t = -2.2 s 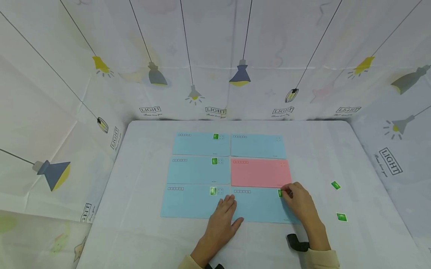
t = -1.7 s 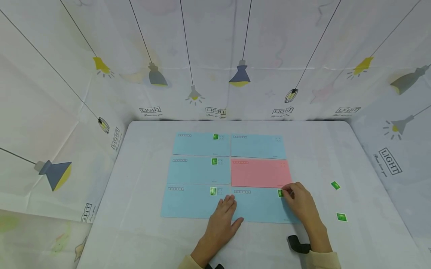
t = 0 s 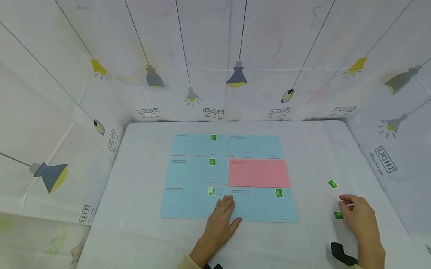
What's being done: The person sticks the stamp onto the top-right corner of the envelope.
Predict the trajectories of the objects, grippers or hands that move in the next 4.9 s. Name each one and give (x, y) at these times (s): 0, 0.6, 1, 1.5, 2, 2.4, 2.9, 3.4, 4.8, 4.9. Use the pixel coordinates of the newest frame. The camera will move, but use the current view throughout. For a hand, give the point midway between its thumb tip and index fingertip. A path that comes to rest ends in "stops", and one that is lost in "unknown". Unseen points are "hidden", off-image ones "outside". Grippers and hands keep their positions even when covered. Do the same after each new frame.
green postage stamp: (339, 215) (339, 215) (338, 216) (338, 216) (338, 216) (336, 210) (326, 204) (315, 197) stops
right hand: (343, 200) (344, 207) (343, 215) (343, 214) (342, 210) (343, 206) (333, 199) (321, 193) stops

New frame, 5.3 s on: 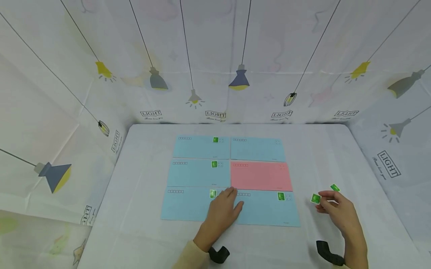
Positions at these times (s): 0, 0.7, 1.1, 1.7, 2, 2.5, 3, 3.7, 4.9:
green postage stamp: (316, 199) (318, 199) (318, 199) (315, 195) (311, 190) (298, 177) (286, 169) (277, 166) (275, 168)
left hand: (244, 195) (245, 180) stops
right hand: (323, 195) (324, 196) (325, 194) (320, 191) (316, 186) (305, 174) (293, 166) (283, 163) (282, 164)

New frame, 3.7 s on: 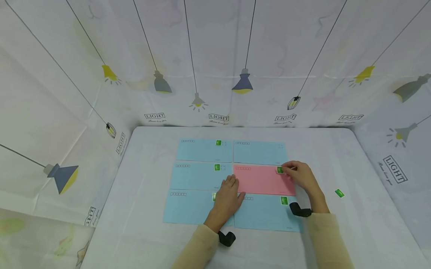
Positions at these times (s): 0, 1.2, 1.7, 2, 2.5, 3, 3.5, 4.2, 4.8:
right hand: (286, 167) (285, 168) (285, 168) (285, 168) (289, 167) (303, 169) (318, 175) (339, 187) (342, 191)

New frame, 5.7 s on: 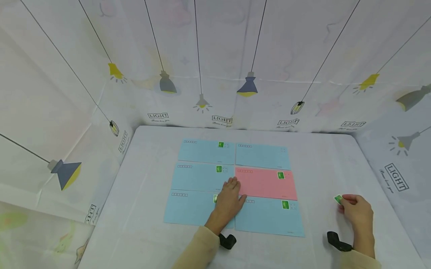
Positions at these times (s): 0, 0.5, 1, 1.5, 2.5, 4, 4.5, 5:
green postage stamp: (339, 199) (330, 194) (321, 188) (317, 187) (312, 188) (313, 186) (300, 165) (286, 153)
right hand: (346, 197) (335, 192) (325, 187) (322, 186) (318, 184) (319, 183) (306, 165) (292, 152)

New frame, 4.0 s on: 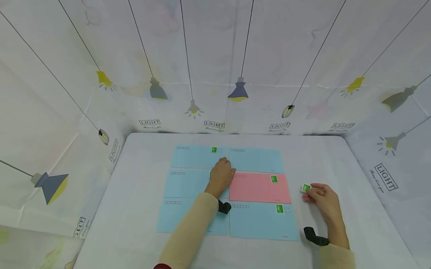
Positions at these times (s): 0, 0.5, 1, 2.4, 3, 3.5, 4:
green postage stamp: (306, 188) (292, 168) (278, 156) (271, 153) stops
right hand: (312, 185) (299, 167) (285, 155) (278, 153) (283, 151) (287, 157) (285, 161)

